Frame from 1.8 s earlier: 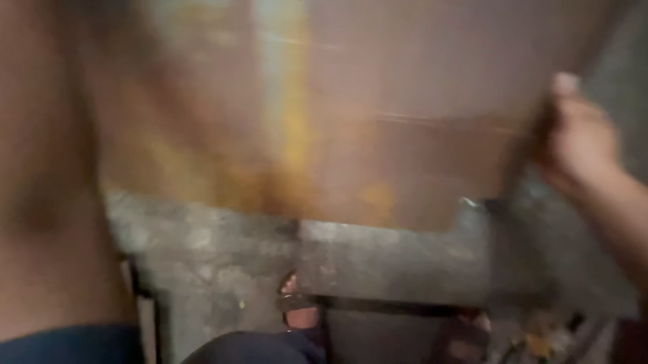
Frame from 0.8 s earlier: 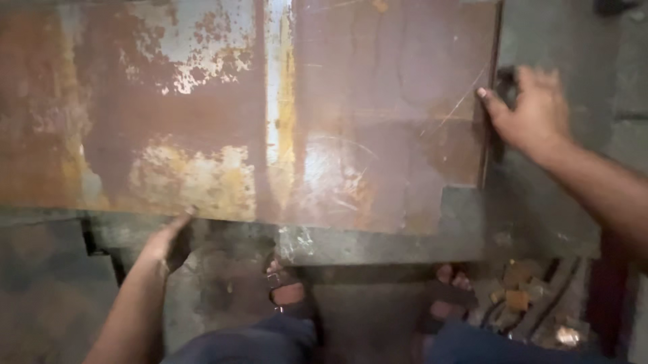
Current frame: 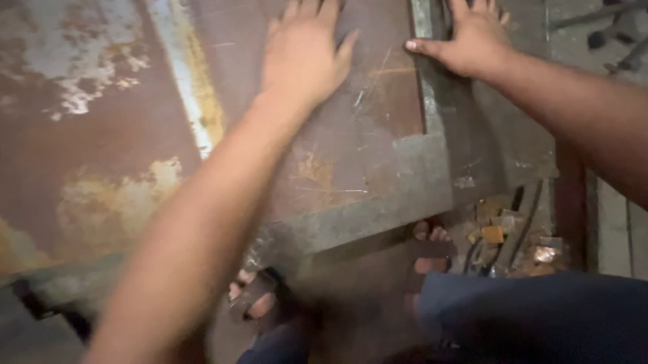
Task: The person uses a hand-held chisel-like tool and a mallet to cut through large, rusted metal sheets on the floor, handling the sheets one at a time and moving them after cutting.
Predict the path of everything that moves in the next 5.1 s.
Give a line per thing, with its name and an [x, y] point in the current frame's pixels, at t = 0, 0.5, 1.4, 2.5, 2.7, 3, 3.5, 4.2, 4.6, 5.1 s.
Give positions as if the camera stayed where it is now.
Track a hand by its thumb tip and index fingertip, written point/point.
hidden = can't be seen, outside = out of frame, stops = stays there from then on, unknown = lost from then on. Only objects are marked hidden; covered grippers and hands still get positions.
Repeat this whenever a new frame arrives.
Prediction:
reddish rusty metal sheet: [91, 136] [116, 96] [66, 79] [51, 78] [56, 77] [63, 75] [63, 66] [74, 75] [84, 81] [93, 81]
long dark metal bar: [524, 227] [524, 227] [518, 233] outside [466, 12] [614, 10] outside [477, 51] [586, 71] [568, 106]
left hand: [351, 45]/[335, 4] [380, 34]/outside [383, 32]/outside [362, 44]/outside unknown
right hand: [413, 50]/outside [570, 125]/[596, 108] [491, 272]/[503, 276] [479, 69]/[487, 78] [478, 76]/[492, 79] [543, 69]/[550, 74] [556, 39]/[560, 44] [477, 100]/[481, 105] [536, 126]/[532, 125] [516, 153]/[515, 149]

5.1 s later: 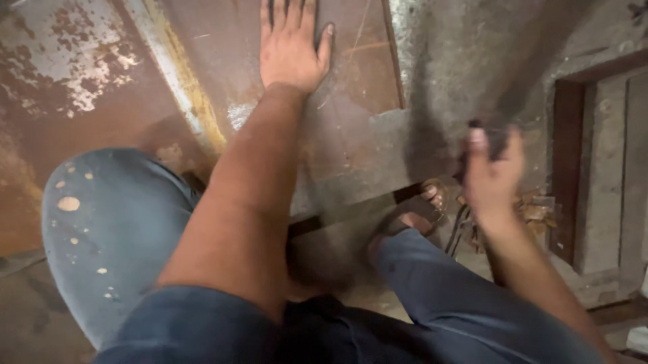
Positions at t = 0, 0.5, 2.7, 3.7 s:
reddish rusty metal sheet: [81, 106] [86, 110] [88, 117] [81, 123]
long dark metal bar: [526, 86] [547, 101] [464, 109] [467, 117]
left hand: [329, 30]/outside [327, 32]/[307, 4] [297, 27]/[287, 26] [275, 34]/[269, 17]
right hand: [473, 135]/[476, 129] [489, 148]/[488, 155] [434, 162]/[449, 160] [442, 191]/[444, 193]

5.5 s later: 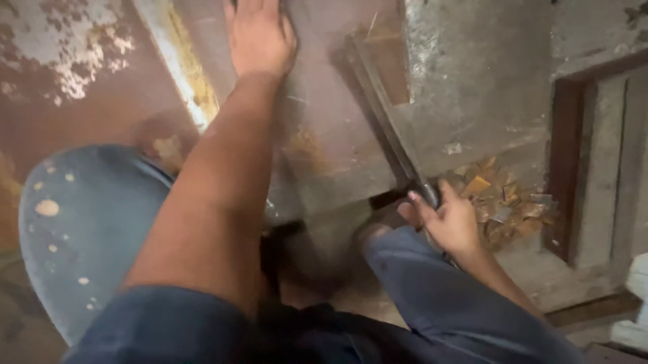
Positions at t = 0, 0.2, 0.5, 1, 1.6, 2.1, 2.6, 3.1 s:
reddish rusty metal sheet: [76, 101] [78, 102] [71, 99] [69, 97] [64, 94] [66, 105] [64, 103] [65, 99]
long dark metal bar: [390, 126] [496, 92] [428, 46] [604, 71] [623, 60] [508, 19] [414, 24] outside
left hand: [282, 13]/outside [284, 18]/outside [280, 9]/outside [303, 5]/outside [297, 0]/outside [295, 6]/outside [291, 6]/outside outside
right hand: [416, 192]/[436, 184] [466, 171]/[476, 163] [442, 108]/[454, 119] [545, 101]/[536, 103] [587, 80]/[578, 74] [479, 94]/[483, 90] [425, 97]/[432, 104] [446, 47]/[459, 51]

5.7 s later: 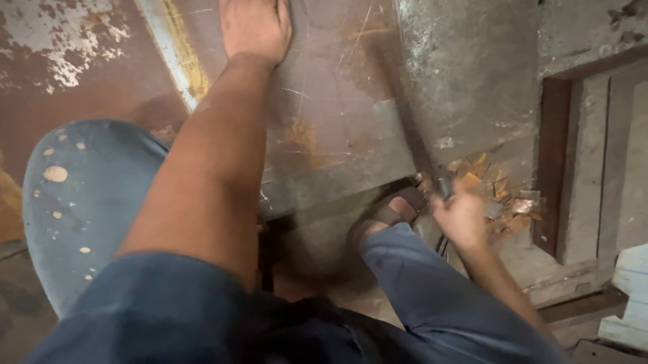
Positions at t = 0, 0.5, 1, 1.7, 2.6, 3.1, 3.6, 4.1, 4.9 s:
reddish rusty metal sheet: [76, 91] [73, 86] [69, 92] [64, 99] [53, 91] [65, 100] [85, 102] [91, 103] [91, 103]
long dark metal bar: [410, 126] [540, 155] [457, 109] [617, 73] [492, 157] [505, 193] hidden hidden hidden
right hand: [443, 190]/[455, 189] [467, 182]/[472, 180] [458, 192]/[472, 191] [547, 106]/[543, 119] [456, 232]/[462, 229] [514, 185]/[532, 176] [432, 57]/[442, 28] [405, 52]/[414, 8] [402, 67]/[414, 19]

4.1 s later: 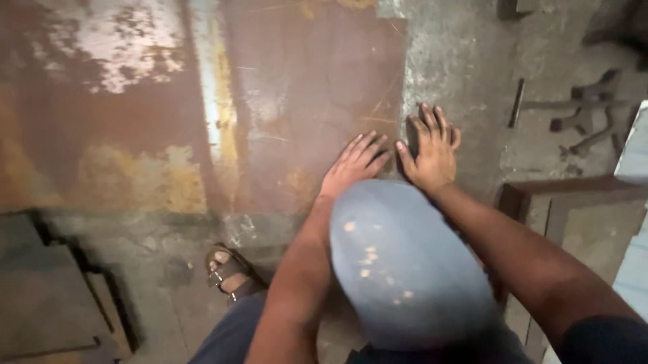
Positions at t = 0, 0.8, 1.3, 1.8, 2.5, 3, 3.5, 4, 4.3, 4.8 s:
reddish rusty metal sheet: [122, 101] [122, 101] [138, 111] [135, 63] [63, 99] [25, 118] outside outside stops
dark mottled metal sheet: [40, 288] [40, 288] [40, 288] [40, 288] [40, 288] [40, 288] [40, 288] [40, 288] outside outside
left hand: [379, 176]/[389, 153] [54, 363]/[38, 358] [147, 220]/[169, 210] [116, 213]/[104, 199] [87, 206]/[85, 196] [80, 220]/[92, 214] [127, 273]/[139, 259] [137, 275]/[149, 265] [106, 279]/[124, 256] [100, 271]/[107, 253]
right hand: [399, 145]/[412, 117] [394, 157]/[410, 126] [416, 131]/[446, 112] [402, 63]/[409, 62] [366, 87]/[364, 87] [324, 156]/[322, 115] unknown

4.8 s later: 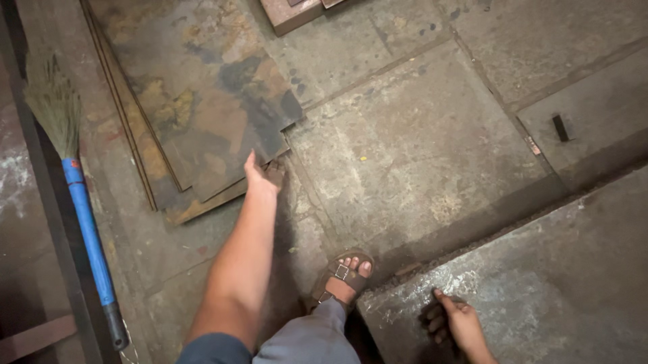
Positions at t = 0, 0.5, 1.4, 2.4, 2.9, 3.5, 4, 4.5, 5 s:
dark mottled metal sheet: [187, 61] [188, 60] [177, 45] [208, 97] [274, 137] [258, 201] [443, 209] [460, 246] [482, 308]
left hand: [252, 151]/[265, 150] [262, 153]/[273, 154] [265, 155]/[270, 155] [287, 154]/[295, 162] [377, 192]/[389, 206] [186, 212]/[156, 209] [253, 256]/[217, 235] [245, 201]/[231, 200] [263, 278]/[265, 285]
right hand: [437, 292]/[430, 315] [435, 290]/[426, 311] [434, 290]/[426, 312] [444, 286]/[437, 307] [338, 256]/[340, 247] [379, 200]/[383, 196] [559, 258]/[584, 252] [500, 284]/[524, 260] [550, 288]/[585, 273]

